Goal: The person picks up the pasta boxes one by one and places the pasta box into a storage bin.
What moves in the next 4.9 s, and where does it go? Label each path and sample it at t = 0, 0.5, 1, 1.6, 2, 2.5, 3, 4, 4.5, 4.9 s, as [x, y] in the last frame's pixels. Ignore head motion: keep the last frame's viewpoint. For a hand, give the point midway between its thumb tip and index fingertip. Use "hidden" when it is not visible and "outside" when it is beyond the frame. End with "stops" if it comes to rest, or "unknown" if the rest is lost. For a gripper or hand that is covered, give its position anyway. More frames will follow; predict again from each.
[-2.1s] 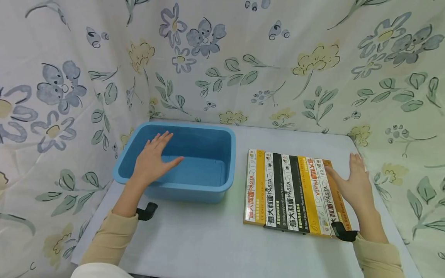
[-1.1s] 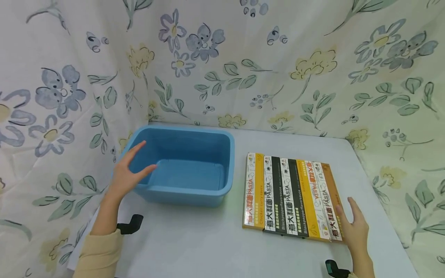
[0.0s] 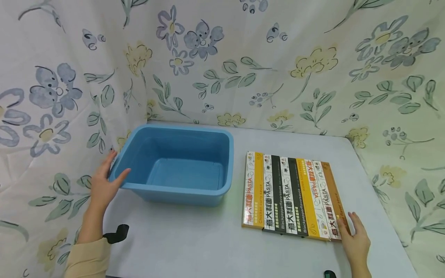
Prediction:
brown and white pasta box: [330, 198] [330, 198] [330, 197] [331, 196] [332, 196] [332, 196] [335, 195] [335, 181] [322, 174] [309, 173]
right hand: [348, 218] [338, 218] [340, 218] [344, 220] [342, 220] [343, 220] [346, 217] [352, 204] [342, 197] [329, 195]

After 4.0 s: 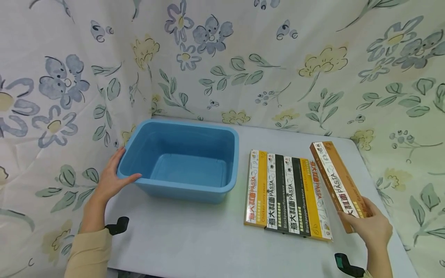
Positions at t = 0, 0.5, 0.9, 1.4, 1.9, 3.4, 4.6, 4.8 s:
brown and white pasta box: [340, 182] [328, 175] [314, 173] [302, 169] [290, 167] [235, 162] [201, 166] [196, 166]
right hand: [356, 206] [346, 198] [333, 197] [323, 191] [312, 189] [261, 176] [222, 168] [215, 166]

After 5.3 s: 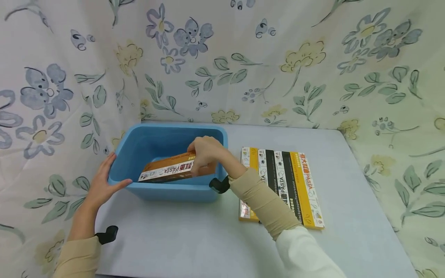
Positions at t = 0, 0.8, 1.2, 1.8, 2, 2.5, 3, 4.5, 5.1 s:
brown and white pasta box: [177, 168] [168, 171] [165, 174] [175, 180] [179, 180] stops
yellow and white pasta box: [306, 188] [306, 188] [306, 188] [306, 188] [306, 188] [306, 188] [306, 188] [306, 188] [302, 178]
right hand: [187, 163] [172, 167] [173, 173] [180, 180] [174, 178] [172, 170] [217, 162] [314, 201] [314, 210]

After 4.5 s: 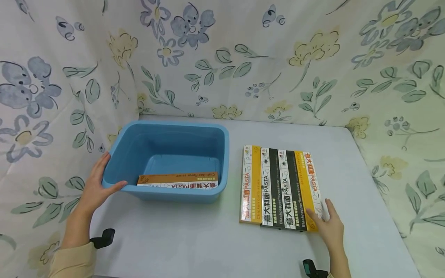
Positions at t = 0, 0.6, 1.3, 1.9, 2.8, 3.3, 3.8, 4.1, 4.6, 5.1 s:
yellow and white pasta box: [309, 188] [310, 186] [311, 187] [313, 188] [320, 184] [314, 179] [314, 174] [312, 172] [308, 169] [293, 166]
right hand: [319, 205] [319, 214] [316, 217] [321, 218] [332, 213] [330, 207] [331, 203] [331, 202] [328, 200] [314, 194]

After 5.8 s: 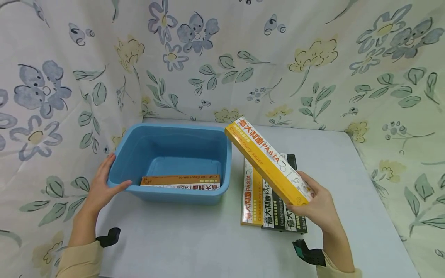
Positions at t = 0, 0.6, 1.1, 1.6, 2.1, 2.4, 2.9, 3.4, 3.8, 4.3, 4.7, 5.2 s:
yellow and white pasta box: [269, 163] [247, 160] [231, 156] [218, 152] [201, 150] [193, 150] [185, 146] [177, 151] [178, 155] [181, 168] stops
right hand: [292, 189] [274, 183] [261, 177] [248, 167] [232, 156] [221, 150] [203, 143] [189, 149] [188, 153] [188, 141] [195, 140] [208, 127]

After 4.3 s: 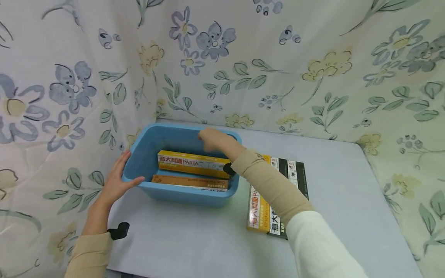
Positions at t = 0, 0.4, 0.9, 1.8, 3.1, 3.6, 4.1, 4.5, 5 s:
black and white pasta box: [298, 178] [298, 178] [298, 178] [298, 178] [298, 178] [298, 178] [298, 178] [306, 190] [310, 190]
right hand: [201, 143] [207, 142] [221, 130] [248, 143] [286, 176] [304, 198] [308, 211] [306, 219] [314, 222]

